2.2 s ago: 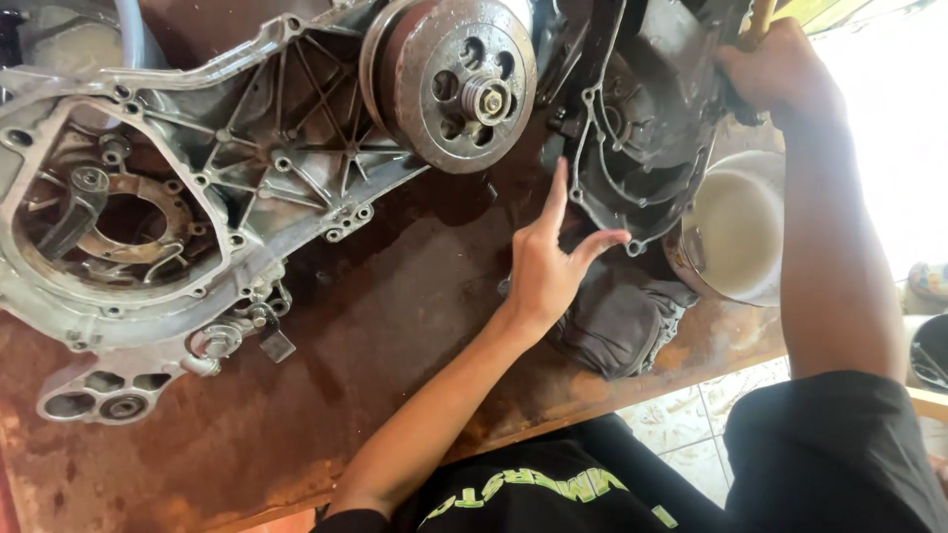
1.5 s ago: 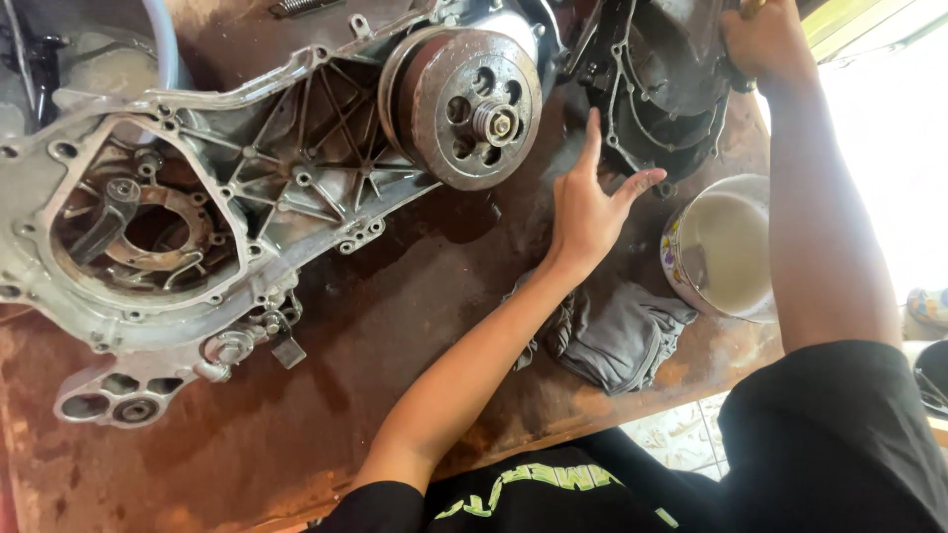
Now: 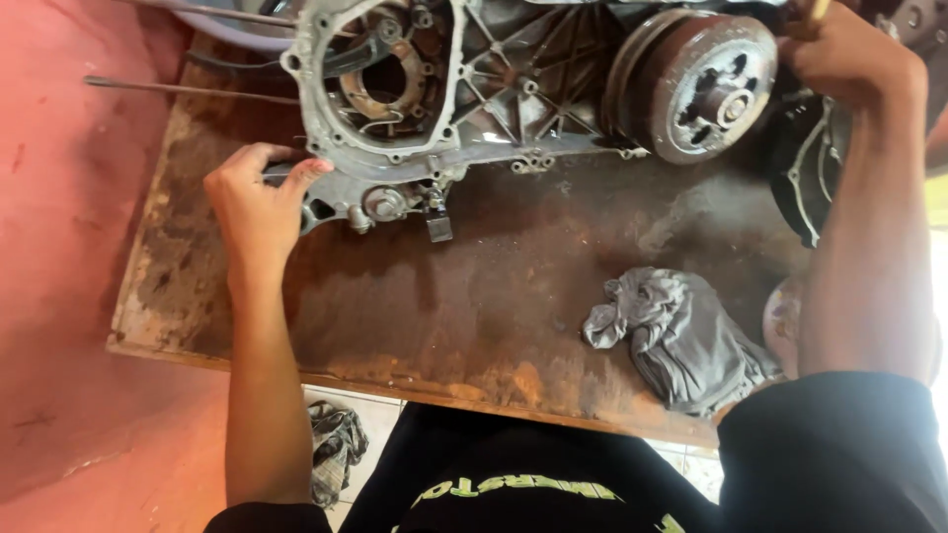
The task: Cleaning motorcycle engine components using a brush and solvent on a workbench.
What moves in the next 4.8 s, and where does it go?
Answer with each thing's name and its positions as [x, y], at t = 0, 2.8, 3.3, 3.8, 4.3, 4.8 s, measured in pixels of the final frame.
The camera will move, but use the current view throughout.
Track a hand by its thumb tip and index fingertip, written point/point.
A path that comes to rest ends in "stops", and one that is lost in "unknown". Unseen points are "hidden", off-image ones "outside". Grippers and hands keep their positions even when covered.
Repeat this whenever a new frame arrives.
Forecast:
silver engine crankcase: [481, 92] [485, 102] [490, 111] [489, 102] [463, 91] [456, 73]
wooden brush with red tip: [816, 9] hidden hidden hidden [423, 151] [422, 142]
left hand: [331, 158]/[288, 153] [341, 170]/[295, 152] [342, 162]/[302, 159] [347, 169]/[304, 167] [325, 127]/[306, 149] [324, 127]/[308, 145]

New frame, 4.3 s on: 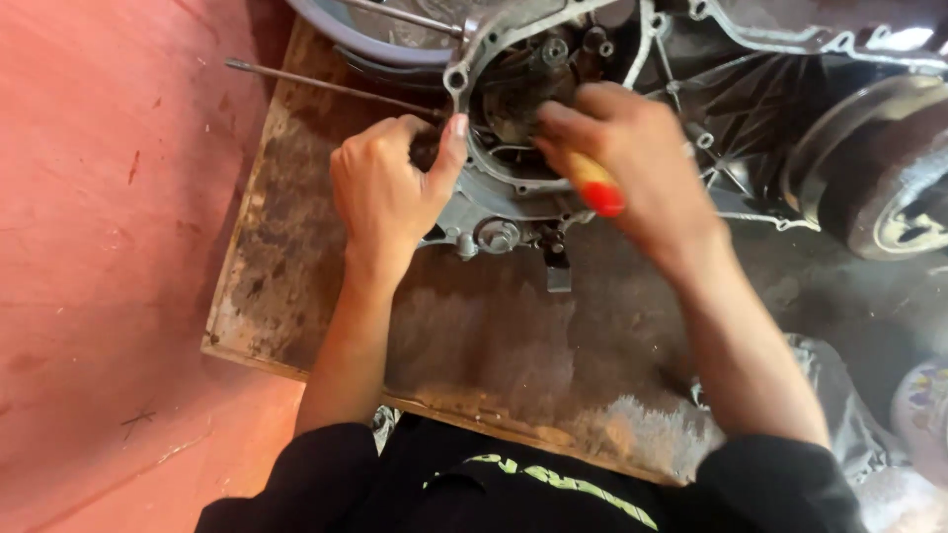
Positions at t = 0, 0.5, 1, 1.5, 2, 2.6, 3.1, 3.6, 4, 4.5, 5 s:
silver engine crankcase: [652, 104] [656, 83] [651, 95] [667, 90] [679, 103] [645, 104] [677, 77] [673, 92] [664, 114] [645, 127] [656, 101]
wooden brush with red tip: [582, 170] [591, 163] [556, 144] [588, 154] [600, 136] [663, 97] [665, 140] [629, 167] [569, 139] [510, 159] [571, 118]
left hand: [465, 125]/[428, 144] [464, 125]/[432, 139] [465, 121]/[432, 150] [466, 126]/[432, 152] [469, 132]/[428, 159] [471, 131]/[425, 166] [438, 124]/[426, 157] [430, 114]/[428, 149] [429, 112]/[422, 151] [420, 115]/[420, 138] [423, 105]/[418, 142]
right hand: [544, 152]/[543, 122] [529, 139]/[529, 113] [509, 142]/[509, 116] [520, 141]/[522, 123] [543, 88]/[547, 70] [577, 69]/[583, 50] [549, 77]/[555, 70] [551, 123]/[562, 117] [519, 130]/[537, 126] [474, 147]/[493, 140] [507, 68]/[524, 67]

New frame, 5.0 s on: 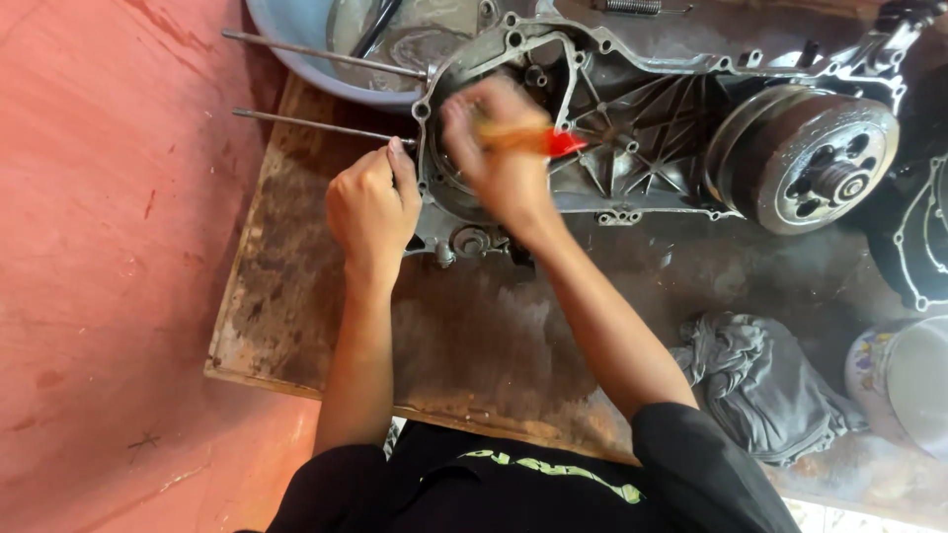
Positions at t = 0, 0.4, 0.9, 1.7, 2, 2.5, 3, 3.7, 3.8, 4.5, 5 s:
silver engine crankcase: [585, 118] [614, 126] [609, 136] [594, 109] [577, 127] [573, 123] [579, 128] [570, 107] [571, 122] stops
wooden brush with red tip: [515, 138] [547, 105] [546, 105] [524, 155] [486, 143] [502, 157] [496, 215] [590, 181] [643, 161] [595, 201] [623, 196]
right hand: [460, 104]/[474, 102] [498, 64]/[508, 66] [526, 33]/[536, 37] [481, 128]/[493, 126] [446, 110]/[456, 104] [444, 142]/[454, 131] [456, 199]/[460, 178] [554, 176]/[551, 162] [586, 141]/[589, 124] [571, 189]/[577, 177] [584, 175]/[600, 164]

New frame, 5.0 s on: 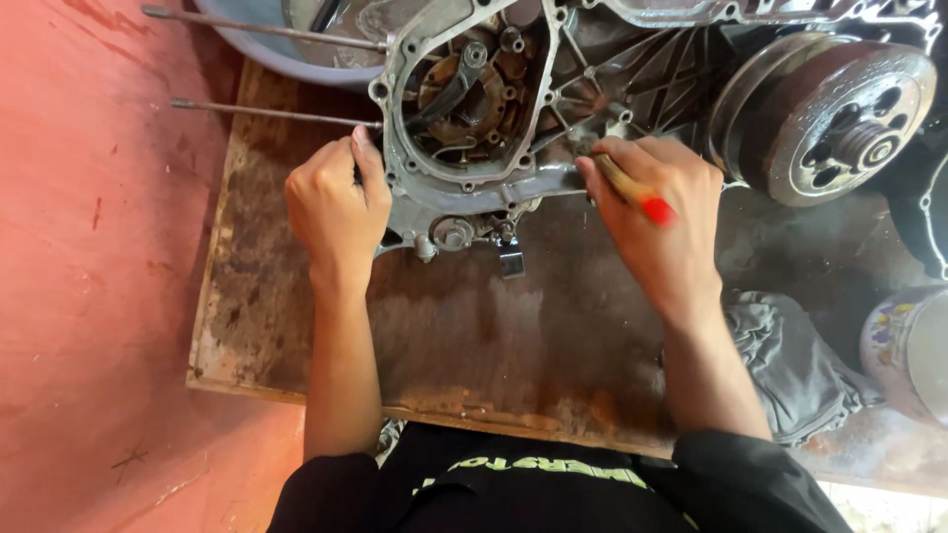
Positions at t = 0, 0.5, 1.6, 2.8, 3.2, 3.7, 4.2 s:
silver engine crankcase: [560, 101] [564, 86] [565, 99] [567, 103] [559, 119] [577, 109] [570, 121]
wooden brush with red tip: [622, 181] [617, 157] [656, 213] [725, 159] [592, 184] [634, 202] [631, 211]
right hand: [579, 159]/[596, 145] [551, 123]/[567, 118] [602, 176]/[602, 148] [663, 125]/[678, 116] [583, 148]/[593, 131] [614, 185]/[624, 166] [612, 197]/[618, 172]

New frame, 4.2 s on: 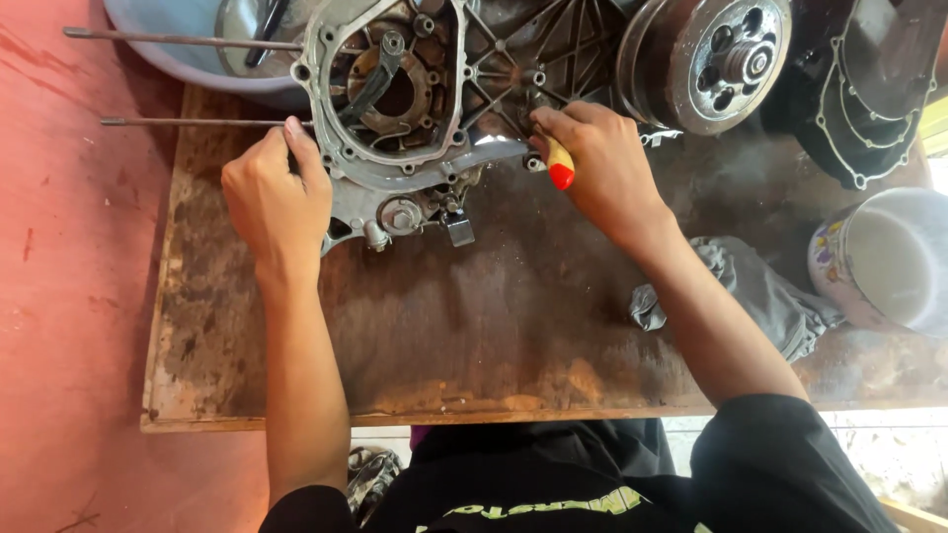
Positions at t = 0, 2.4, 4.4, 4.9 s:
silver engine crankcase: [481, 81] [473, 88] stops
wooden brush with red tip: [555, 152] hidden [882, 101] [882, 101]
left hand: [295, 122]/[297, 159] [291, 133]/[297, 178] [288, 157]/[298, 190] [289, 148]/[298, 186]

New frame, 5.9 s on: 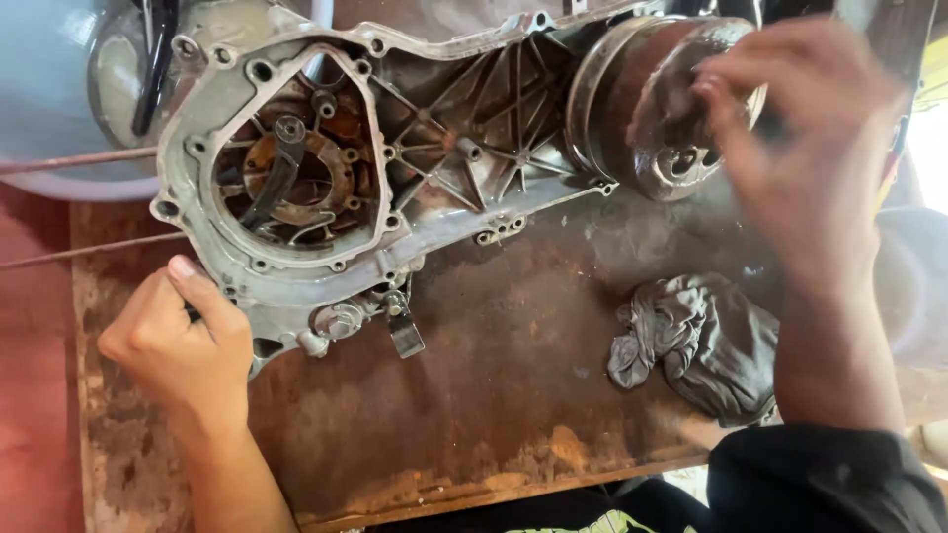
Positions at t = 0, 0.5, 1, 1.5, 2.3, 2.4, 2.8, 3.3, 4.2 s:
small dark piece of sandpaper: [684, 101] [661, 96] [728, 50] [743, 32] [771, 71] [774, 75] [786, 90] [771, 12] [730, 174]
round metal clutch drum: [681, 111] [681, 111] [681, 111] [696, 105] [683, 102] [700, 90] [696, 94] [691, 105] [682, 112]
left hand: [175, 265]/[200, 302] [178, 268]/[203, 310] [495, 377]/[456, 357] [770, 156]/[683, 52] [743, 145]/[656, 51] [736, 144]/[661, 45] [724, 151]/[657, 50] [748, 157]/[769, 108] [748, 159]/[751, 109]
right hand: [733, 102]/[726, 80] [715, 89]/[699, 78] [795, 42]/[765, 26] [759, 47]/outside [724, 72]/[707, 14] [738, 45]/outside [806, 85]/[798, 44] [782, 71]/[787, 33] [749, 169]/[748, 157]

